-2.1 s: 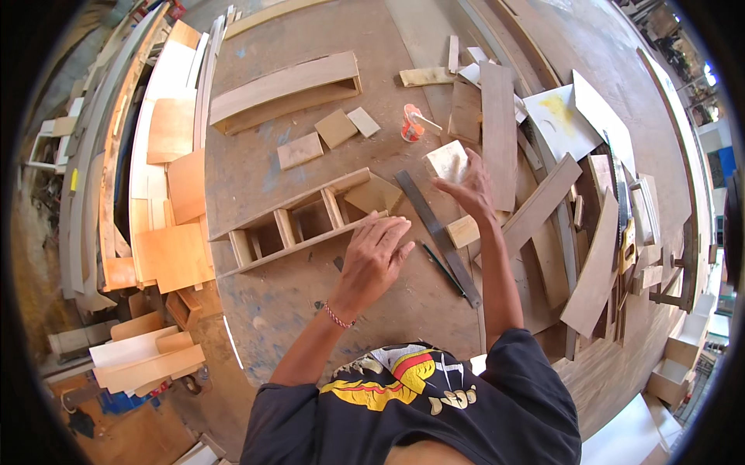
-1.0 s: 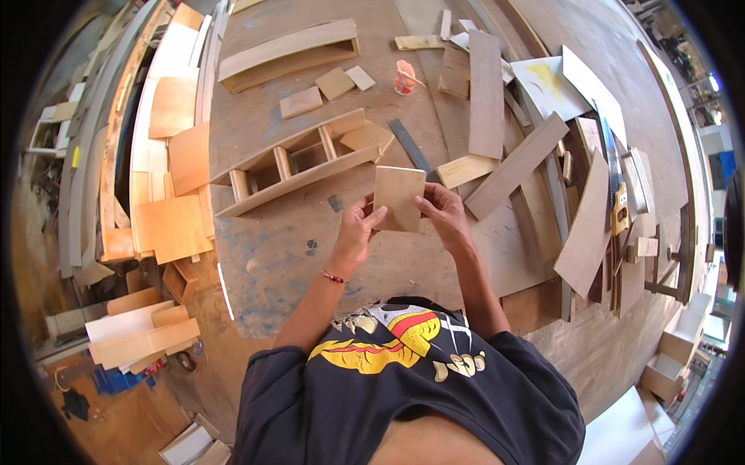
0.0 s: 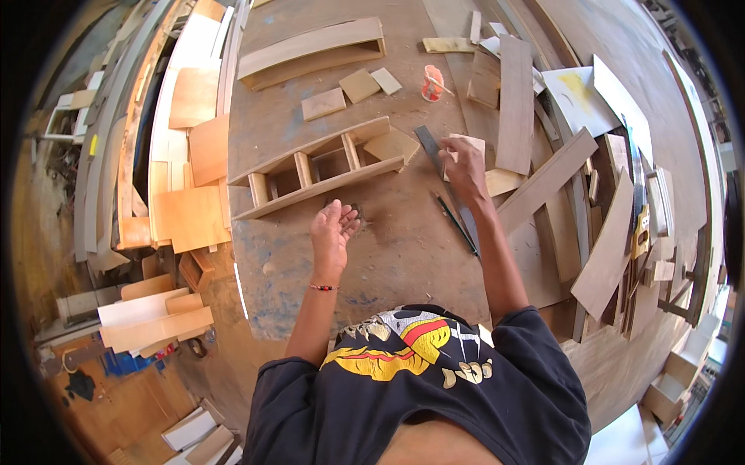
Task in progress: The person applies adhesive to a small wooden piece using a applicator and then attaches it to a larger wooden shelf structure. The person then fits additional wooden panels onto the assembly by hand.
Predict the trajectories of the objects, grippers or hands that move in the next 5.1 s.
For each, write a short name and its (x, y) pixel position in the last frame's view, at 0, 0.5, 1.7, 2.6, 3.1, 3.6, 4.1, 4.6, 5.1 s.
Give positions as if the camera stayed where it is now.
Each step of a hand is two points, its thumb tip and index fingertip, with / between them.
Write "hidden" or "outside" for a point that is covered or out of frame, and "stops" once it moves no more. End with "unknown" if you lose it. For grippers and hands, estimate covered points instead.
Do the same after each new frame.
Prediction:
wooden shelf frame with dividers: (317, 170) (315, 169) (303, 198) (302, 201) (310, 168) (305, 118) (290, 135) (264, 178) (265, 174)
tan square plywood panel: (393, 146) (393, 146) (386, 152) (374, 159) (416, 154) (408, 156) (404, 157) stops
small rectangular wooden block: (324, 105) (324, 105) (324, 105) (324, 105) (324, 105) (324, 105) (324, 105) (323, 107) (351, 112)
left hand: (335, 201)/(340, 202) (316, 174)/(328, 184) (308, 208)/(312, 209) (309, 210)/(311, 210) (315, 176)/(325, 178) (312, 121)/(325, 124) (296, 142)/(310, 141) (268, 193)/(282, 189) (271, 194)/(285, 182)
right hand: (442, 153)/(443, 143) (416, 134)/(415, 128) (402, 154)/(407, 149) (383, 160)/(390, 157) (433, 157)/(437, 158) (427, 162)/(431, 165) (428, 163)/(432, 156) (339, 109)/(334, 88) (360, 94)/(356, 100)

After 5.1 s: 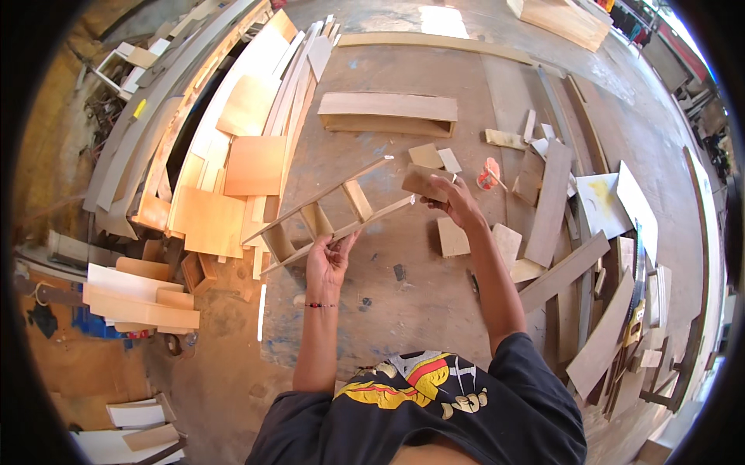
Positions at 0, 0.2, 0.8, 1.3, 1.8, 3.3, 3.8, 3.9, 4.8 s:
wooden shelf frame with dividers: (328, 214) (332, 217) (334, 240) (333, 250) (330, 253) (320, 252) (330, 248) (331, 247) (351, 235)
small rectangular wooden block: (425, 185) (449, 184) (423, 240) (427, 260) (428, 258) (442, 248) (422, 263) stops
left hand: (327, 233)/(341, 227) (325, 241)/(341, 232) (325, 271)/(333, 265) (328, 278)/(335, 267) (328, 278)/(334, 268) (319, 279)/(325, 271) (308, 276)/(322, 262) (307, 276)/(322, 262) (346, 273)/(353, 261)
right hand: (434, 171)/(426, 173) (473, 176)/(450, 173) (426, 256)/(456, 231) (430, 276)/(461, 247) (431, 278)/(462, 250) (451, 260)/(462, 239) (435, 251)/(457, 238) (441, 246)/(463, 235) (481, 224)/(457, 215)

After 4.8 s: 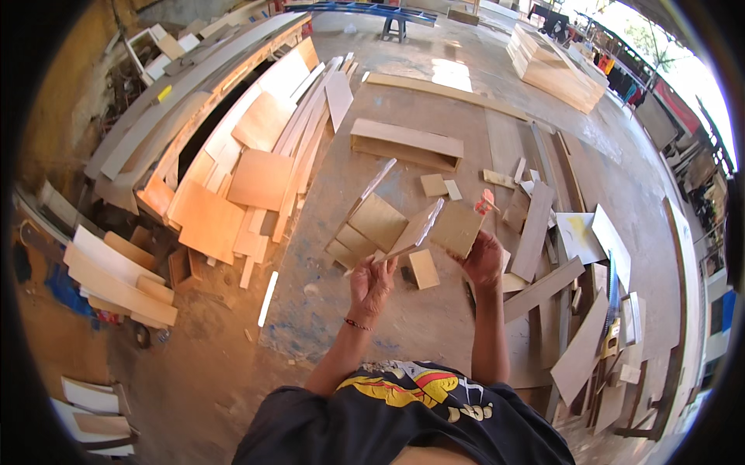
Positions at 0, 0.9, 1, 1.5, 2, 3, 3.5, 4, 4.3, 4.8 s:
wooden shelf frame with dividers: (378, 226) (359, 224) (351, 219) (326, 215) (321, 219) (322, 217) (323, 217) (321, 215) (324, 217) (386, 219)
tan square plywood panel: (455, 229) (470, 183) (443, 145) (323, 157) (321, 164) (325, 168) (327, 168) (328, 168) (322, 173) (466, 146)
left hand: (368, 258)/(378, 247) (367, 254)/(379, 235) (363, 249)/(372, 233) (355, 243)/(365, 221) (354, 239)/(357, 233) (352, 240)/(358, 228) (352, 241)/(357, 230) (348, 244)/(360, 218) (345, 247)/(360, 221) (380, 251)/(386, 245)
right hand: (481, 230)/(462, 221) (468, 187)/(455, 162) (430, 172)/(437, 134) (304, 192)/(325, 138) (303, 196)/(328, 142) (341, 203)/(351, 139) (343, 204)/(354, 141) (354, 167)/(370, 126) (329, 220)/(344, 139) (478, 164)/(479, 151)

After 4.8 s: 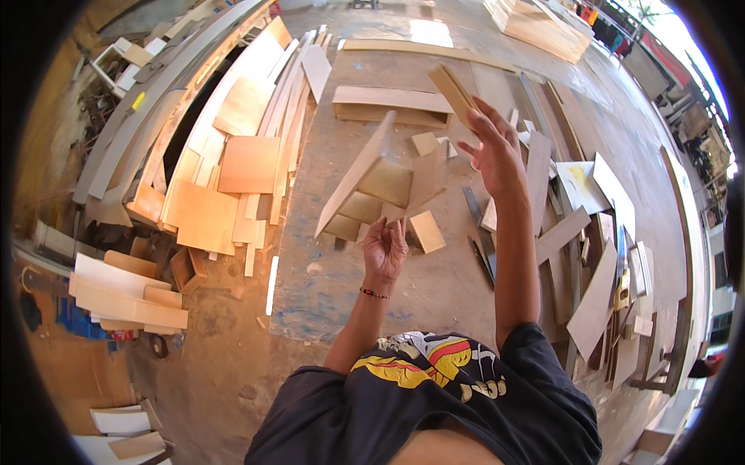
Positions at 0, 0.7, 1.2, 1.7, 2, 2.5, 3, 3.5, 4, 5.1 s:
wooden shelf frame with dividers: (378, 186) (396, 221) stops
tan square plywood panel: (455, 98) (498, 193) (500, 212) (450, 288) (499, 281) (524, 291) (558, 277) (564, 260) (564, 282) (505, 255)
left hand: (378, 220)/(383, 213) (398, 239)/(400, 239) (410, 251)/(413, 253) (501, 261)/(505, 259) (515, 263)/(519, 262) (525, 256)/(533, 251) (530, 250)/(543, 238) (572, 256)/(569, 258) (575, 262)/(566, 273) (506, 233)/(510, 239)
right hand: (471, 116)/(470, 102) (506, 201)/(498, 199) (509, 219)/(496, 217) (450, 321)/(454, 283) (485, 311)/(491, 280) (519, 318)/(525, 289) (548, 303)/(558, 282) (567, 275)/(564, 267) (585, 317)/(591, 310) (519, 238)/(514, 244)

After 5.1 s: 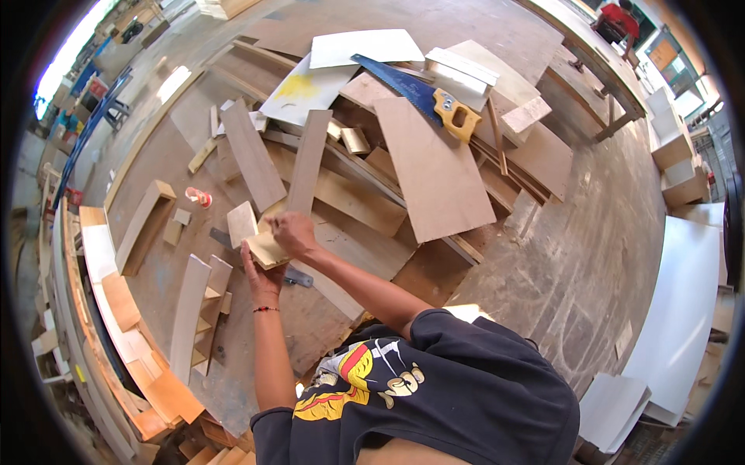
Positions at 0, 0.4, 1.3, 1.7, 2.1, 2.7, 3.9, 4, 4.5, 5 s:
tan square plywood panel: (268, 249) (247, 235) (246, 230) (245, 239) (251, 235) (250, 226) (248, 217) (249, 222) (246, 244) (293, 283)
long plywood plank: (253, 155) (248, 144) (276, 134) (276, 134) (276, 134) (268, 131) (243, 176) stops
white-backed sanding block: (257, 121) (257, 121) (257, 121) (257, 121) (257, 121) (257, 121) (226, 120) (218, 111) (242, 158) (308, 297)
left hand: (242, 240)/(262, 229) (223, 228)/(241, 218) (221, 228)/(241, 216) (222, 236)/(242, 225) (226, 232)/(247, 219) (223, 223)/(246, 210) (221, 214)/(248, 199) (222, 220)/(248, 205) (214, 246)/(243, 223) (264, 269)/(293, 263)
right hand: (270, 217)/(277, 223) (243, 196)/(261, 156) (231, 182)/(245, 161) (233, 170)/(244, 157) (252, 156)/(249, 162) (268, 149)/(276, 122) (240, 129)/(251, 112) (233, 112)/(240, 108) (271, 147)/(250, 163) (316, 286)/(317, 253)

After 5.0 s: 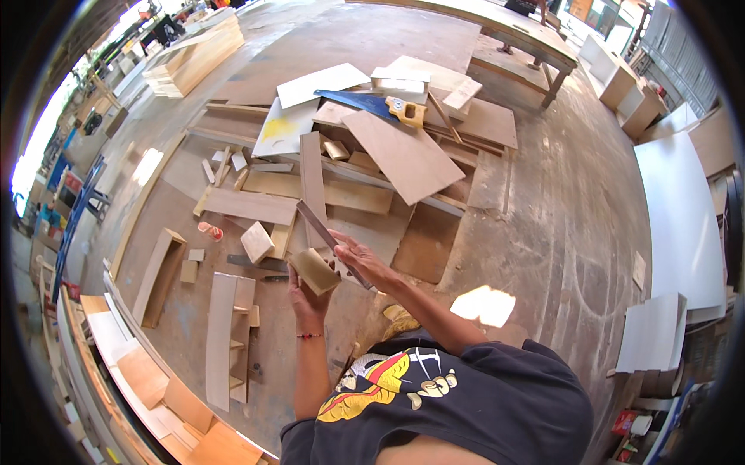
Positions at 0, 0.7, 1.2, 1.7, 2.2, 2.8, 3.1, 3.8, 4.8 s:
tan square plywood panel: (314, 271) (305, 301) (305, 319) (296, 325) (296, 337) (282, 333) (276, 330) (294, 347) hidden
white-backed sanding block: (333, 243) (332, 288) (276, 306) (263, 308) (260, 331) (266, 352) (264, 372) (251, 332) (256, 380)
left hand: (286, 266)/(310, 253) (278, 295)/(301, 291) (288, 306)/(295, 297) (275, 316)/(289, 312) (274, 325)/(287, 318) (286, 336)/(292, 326) (281, 341)/(284, 329) (274, 336)/(290, 333) (270, 345)/(279, 338)
right hand: (336, 247)/(328, 232) (340, 290)/(333, 265) (303, 326)/(287, 301) (290, 328)/(274, 308) (293, 353)/(274, 334) (297, 365)/(279, 346) (296, 374)/(273, 361) (285, 352)/(265, 334) (291, 382)/(267, 371)

